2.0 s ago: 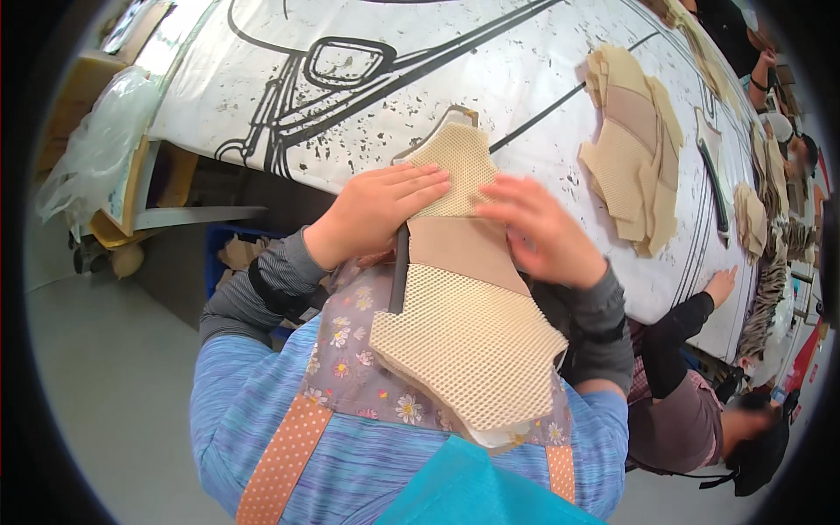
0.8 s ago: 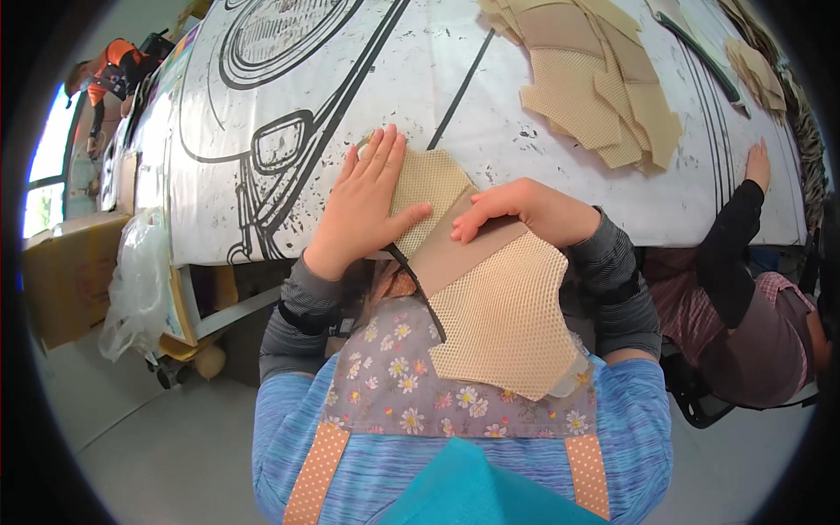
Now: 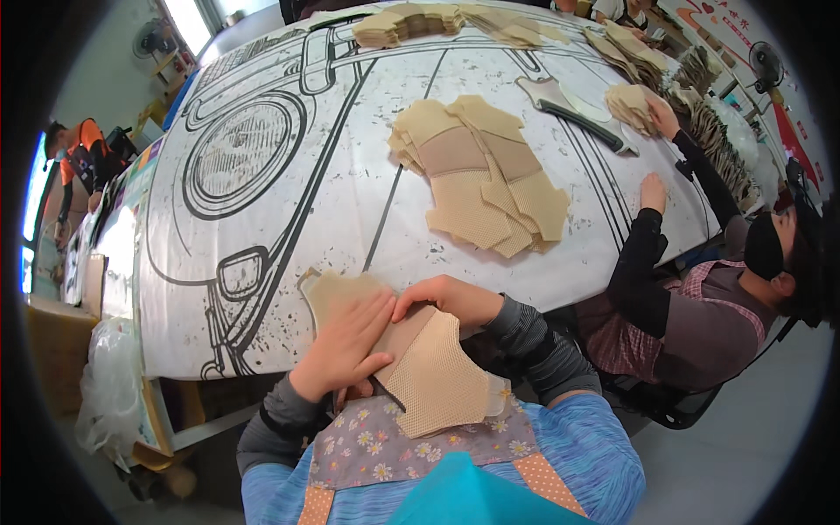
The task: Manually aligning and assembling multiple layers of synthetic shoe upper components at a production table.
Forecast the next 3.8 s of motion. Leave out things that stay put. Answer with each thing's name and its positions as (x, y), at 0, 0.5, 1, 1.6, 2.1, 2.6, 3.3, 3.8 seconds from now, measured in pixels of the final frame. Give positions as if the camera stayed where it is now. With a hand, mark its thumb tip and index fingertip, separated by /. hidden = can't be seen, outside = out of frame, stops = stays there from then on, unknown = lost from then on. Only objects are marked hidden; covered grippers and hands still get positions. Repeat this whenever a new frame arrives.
layered beige mesh shoe upper: (404, 341) (406, 261) (353, 278) (383, 348) stops
left hand: (390, 355)/(387, 298) (316, 329)/(303, 278) (341, 322)/(333, 305) (380, 399)/(390, 378) (370, 404)/(386, 372) stops
right hand: (414, 330)/(399, 319) (426, 262)/(401, 249) (370, 297)/(349, 289) (415, 345)/(402, 340) (406, 369)/(395, 366) stops

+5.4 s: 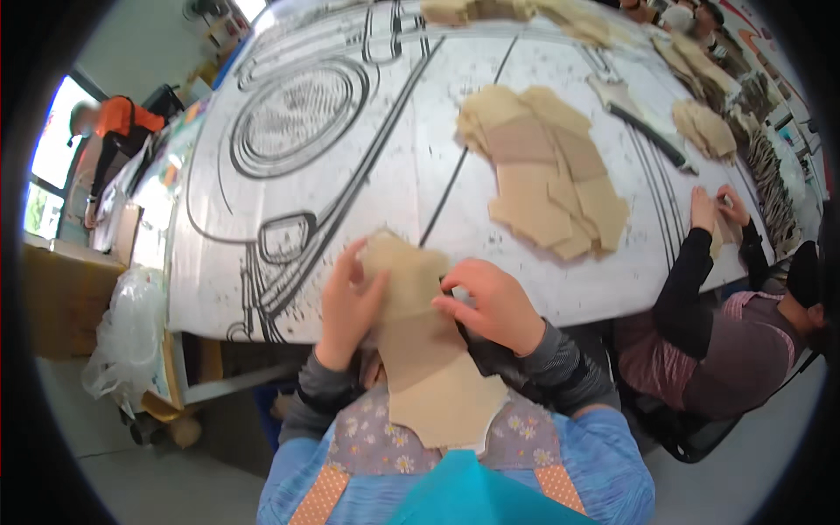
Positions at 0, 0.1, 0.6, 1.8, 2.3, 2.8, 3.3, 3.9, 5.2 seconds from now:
left hand: (376, 272)/(356, 238) (383, 283)/(366, 251) (373, 303)/(373, 297) (367, 283)/(357, 288) (367, 283)/(357, 288) (371, 283)/(364, 281) (357, 281)/(350, 283) (363, 269)/(353, 274) (365, 259)/(350, 256)
right hand: (438, 301)/(449, 290) (448, 267)/(465, 261) (433, 278)/(441, 265) (430, 284)/(442, 281) (431, 281)/(443, 277) (439, 282)/(448, 280) (434, 275)/(452, 285) (436, 265)/(453, 280) (453, 280)/(436, 266)

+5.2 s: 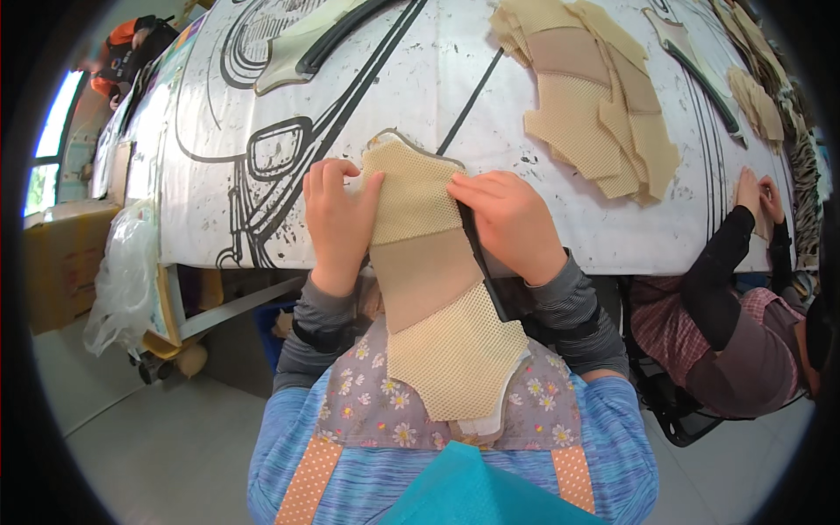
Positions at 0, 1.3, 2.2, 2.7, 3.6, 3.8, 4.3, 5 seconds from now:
left hand: (372, 169)/(355, 166) (439, 228)/(439, 172) (428, 228)/(425, 163) (416, 216)/(407, 150) (415, 219)/(406, 161) (407, 214)/(389, 157) (386, 219)/(351, 169) (414, 209)/(391, 147)
right hand: (475, 201)/(457, 183) (450, 208)/(441, 168) (448, 242)/(446, 187) stops

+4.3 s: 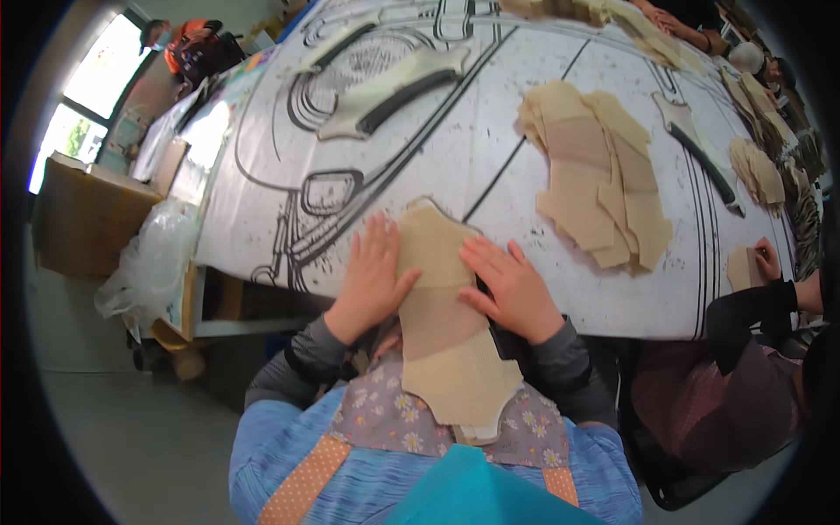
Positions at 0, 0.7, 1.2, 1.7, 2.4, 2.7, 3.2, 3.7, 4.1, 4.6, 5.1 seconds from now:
layered beige mesh shoe upper: (445, 320) (444, 324) (449, 326) (450, 328) (448, 319) (450, 315) (451, 314) (455, 305) (454, 315) (448, 310) (446, 306)
left hand: (412, 271)/(390, 223) (438, 264)/(426, 210) (457, 305)/(456, 242) (452, 318)/(456, 256) (443, 320)/(456, 269) (437, 317)/(456, 277) (437, 330)/(457, 290) (439, 318)/(461, 278) (438, 325)/(460, 289) (407, 379)/(456, 348) (441, 315)/(445, 257)
right hand: (462, 295)/(464, 253) (462, 292)/(462, 251) (495, 267)/(483, 239) (492, 270)/(482, 248) (490, 269)/(482, 251) (487, 271)/(480, 255) (484, 268)/(478, 253) (488, 257)/(484, 242) (486, 265)/(480, 249) (486, 271)/(481, 255) (481, 333)/(452, 322)

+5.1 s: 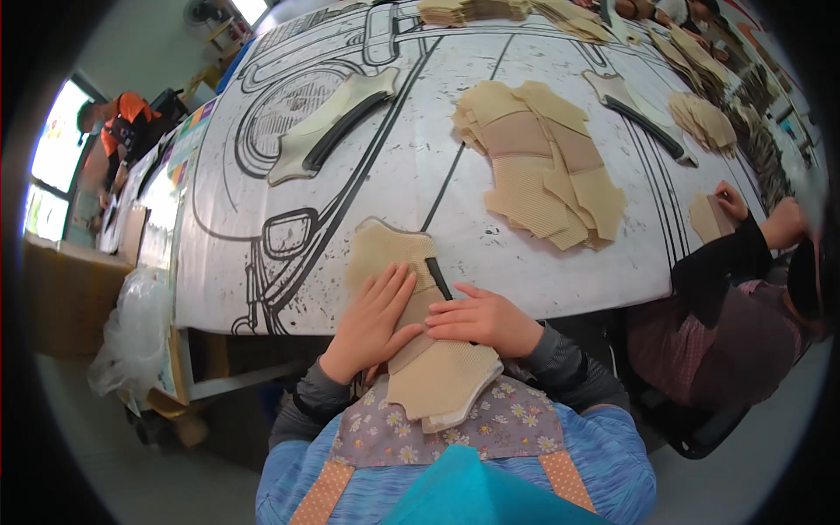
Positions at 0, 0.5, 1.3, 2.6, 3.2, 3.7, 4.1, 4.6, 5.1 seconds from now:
layered beige mesh shoe upper: (420, 322) (419, 320) (425, 327) (398, 279) (394, 277) (389, 269) (387, 277) (390, 264) (404, 256)
left hand: (418, 331)/(409, 276) (412, 289)/(389, 239) (434, 298)/(429, 248) (387, 329)/(393, 318) (380, 331)/(385, 315) (376, 321)/(378, 302) (384, 330)/(377, 311) (383, 322)/(376, 301) (381, 308)/(385, 293)
right hand: (459, 340)/(429, 335) (463, 328)/(443, 324) (463, 330)/(439, 324) (431, 334)/(427, 313) (426, 326)/(415, 309) (416, 313)/(415, 302) (417, 318)/(404, 302) (414, 314)/(409, 295) (424, 317)/(423, 286)

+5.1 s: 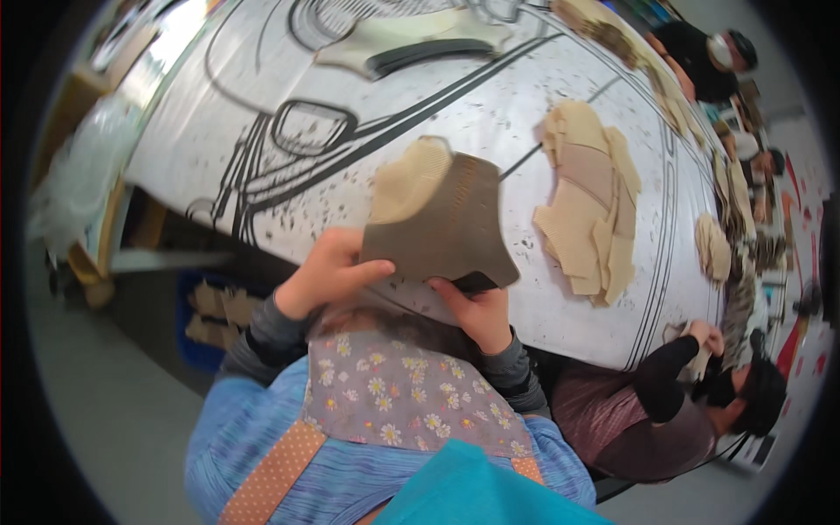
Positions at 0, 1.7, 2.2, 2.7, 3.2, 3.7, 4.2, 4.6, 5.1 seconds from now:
layered beige mesh shoe upper: (436, 220) (336, 167) (216, 110) (206, 129) (199, 127) (202, 122) (204, 117) (206, 113) (214, 113)
cream shoe panel with black trim: (413, 43) (413, 43) (413, 43) (409, 43) (429, 47) (470, 217) (517, 227) (492, 234) (669, 138)
left hand: (388, 263)/(394, 247) (301, 236)/(305, 197) (218, 172)/(238, 154) (211, 178)/(228, 160) (208, 171)/(223, 157) (209, 163)/(225, 153) (208, 158)/(223, 147) stops
right hand: (426, 292)/(436, 258) (418, 264)/(421, 240) (455, 122)/(435, 121) (418, 37)/(411, 46) (457, 32)/(461, 38) (475, 171)/(460, 158) (528, 187)/(509, 169) (503, 195)/(486, 176) (703, 145)/(688, 132)

